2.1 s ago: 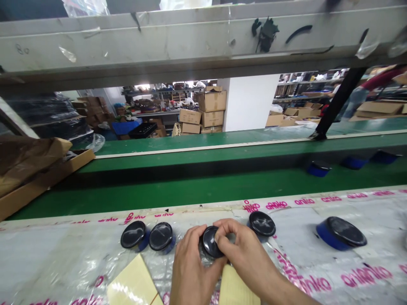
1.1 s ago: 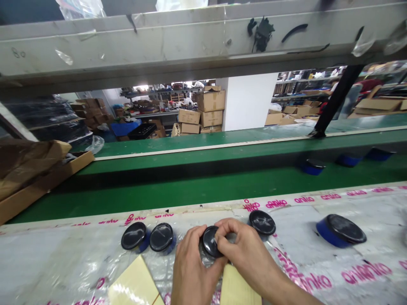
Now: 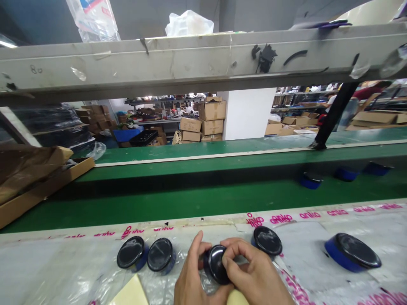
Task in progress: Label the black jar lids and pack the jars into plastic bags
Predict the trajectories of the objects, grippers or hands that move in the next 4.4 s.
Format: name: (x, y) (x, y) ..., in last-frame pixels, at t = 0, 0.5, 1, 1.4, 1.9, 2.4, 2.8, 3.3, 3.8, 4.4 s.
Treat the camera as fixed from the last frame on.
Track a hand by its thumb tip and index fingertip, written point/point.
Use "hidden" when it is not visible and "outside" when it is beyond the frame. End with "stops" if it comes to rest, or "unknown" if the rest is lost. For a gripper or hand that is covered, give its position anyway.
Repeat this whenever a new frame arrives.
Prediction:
blue jar with black lid: (216, 264) (217, 263) (217, 263) (217, 264) (216, 264) (218, 263) (216, 259) (219, 252) (228, 234) (228, 234)
yellow sticker sheet: (237, 298) (237, 298) (237, 298) (237, 298) (237, 298) (237, 298) (237, 298) (237, 298) outside outside
left hand: (223, 275)/(199, 235) (222, 274)/(200, 236) (222, 276)/(202, 236) (222, 276)/(202, 237) (222, 276)/(203, 238) (219, 276)/(204, 238) (221, 272)/(205, 237) (226, 268)/(213, 231) (230, 253)/(228, 218) (227, 268)/(220, 250)
right hand: (227, 259)/(226, 266) (226, 254)/(227, 264) (227, 260)/(226, 269) (226, 258)/(226, 268) (224, 258)/(225, 270) (224, 252)/(225, 251) (223, 246)/(220, 244) outside/(243, 288) outside/(240, 286) (254, 302)/(245, 275)

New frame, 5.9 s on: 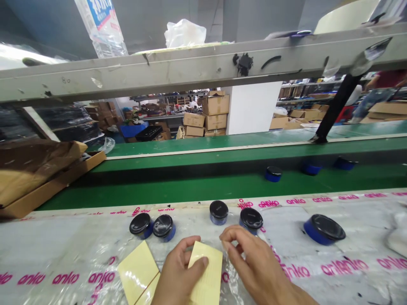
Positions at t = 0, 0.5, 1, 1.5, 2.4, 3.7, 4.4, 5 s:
blue jar with black lid: (164, 228) (164, 228) (164, 228) (172, 236) (170, 237) (171, 239) stops
left hand: (212, 255)/(201, 241) (202, 262)/(196, 243) (162, 244)/(154, 222) (174, 246)/(168, 226) (175, 249)/(169, 228) (175, 251)/(165, 224) (174, 251)/(162, 220) (173, 252)/(164, 220)
right hand: (228, 243)/(225, 251) (220, 236)/(222, 248) (187, 225)/(193, 235) (176, 224)/(183, 235) (169, 227)/(177, 238) (173, 231)/(177, 242) stops

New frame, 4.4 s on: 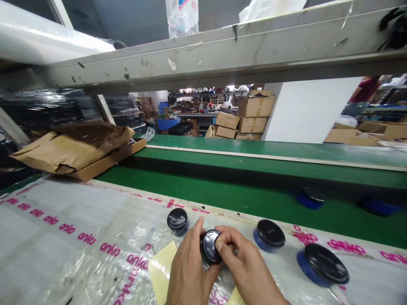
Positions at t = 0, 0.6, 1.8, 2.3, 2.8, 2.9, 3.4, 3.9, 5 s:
blue jar with black lid: (212, 247) (212, 247) (210, 243) (232, 217) stops
yellow sticker sheet: (236, 298) (236, 298) (236, 298) (236, 298) outside (237, 299) (231, 288) (234, 289) (247, 304)
left hand: (210, 259)/(201, 220) (209, 260)/(203, 220) (210, 255)/(203, 219) (232, 228)/(227, 200) (249, 296)/(241, 261) outside/(251, 280) (244, 268)/(234, 288) (253, 273)/(243, 274) (257, 270)/(247, 276)
right hand: (218, 241)/(220, 253) (218, 241)/(219, 252) (226, 224)/(221, 234) (269, 303)/(258, 273) (264, 301)/(254, 281) (261, 286)/(255, 275) (255, 283)/(248, 252) (259, 274)/(251, 256) (258, 271)/(257, 296)

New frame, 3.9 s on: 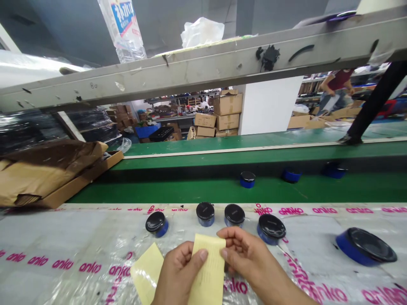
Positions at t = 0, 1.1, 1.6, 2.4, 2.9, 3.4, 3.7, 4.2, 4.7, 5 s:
yellow sticker sheet: (208, 270) (218, 279) (221, 285) (222, 290) (222, 289) (226, 291) stops
left hand: (210, 250)/(209, 254) (214, 247)/(212, 255) (215, 250)/(211, 274) (220, 256)/(213, 278) (218, 255)/(209, 279) (220, 253)/(216, 257) (217, 252)/(214, 268) (219, 258)/(216, 272) (216, 253)/(213, 274) (214, 252)/(212, 272)
right hand: (217, 250)/(215, 238) (217, 248)/(220, 268) (218, 259)/(220, 257) (223, 262)/(217, 254) (225, 249)/(224, 258) (223, 263)/(221, 260) (222, 262)/(221, 260) (225, 267)/(221, 264) (226, 260)/(220, 265) (224, 252)/(219, 258)

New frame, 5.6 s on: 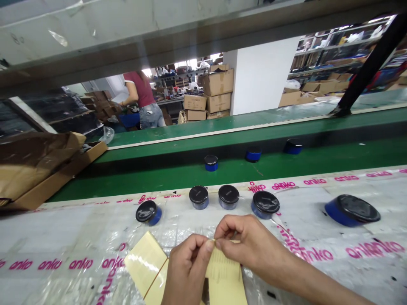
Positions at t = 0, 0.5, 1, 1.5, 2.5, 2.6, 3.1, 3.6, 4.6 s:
blue jar with black lid: (148, 213) (148, 213) (148, 213) (148, 213) (148, 213) (148, 213) (148, 213) (155, 219) (180, 233)
yellow sticker sheet: (225, 274) (224, 279) (224, 281) (224, 283) (226, 285) (226, 285) (217, 267) stops
left hand: (214, 240)/(212, 256) (218, 247)/(210, 259) (219, 251)/(213, 261) (221, 250)/(212, 260) (220, 252)/(214, 264) (220, 252)/(214, 264) (186, 238)/(175, 217) (158, 232)/(154, 208) (195, 234)/(178, 222)
right hand: (222, 243)/(217, 246) (227, 246)/(220, 252) (231, 250)/(220, 252) (228, 246)/(218, 250) (229, 250)/(222, 254) (231, 252)/(223, 256) (229, 241)/(229, 245) (218, 239)/(220, 245) (191, 232)/(190, 239)

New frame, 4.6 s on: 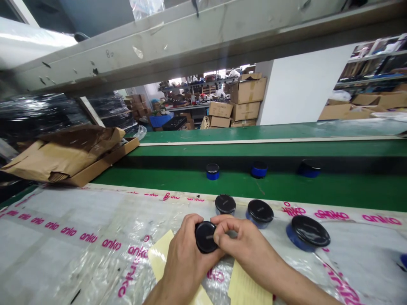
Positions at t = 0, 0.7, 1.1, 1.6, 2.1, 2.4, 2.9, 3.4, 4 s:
left hand: (221, 243)/(204, 226) (216, 253)/(209, 228) (218, 251)/(209, 228) (219, 252)/(210, 230) (220, 251)/(210, 229) (219, 251)/(209, 229) (217, 253)/(208, 229) (218, 258)/(205, 227) (218, 257)/(207, 229)

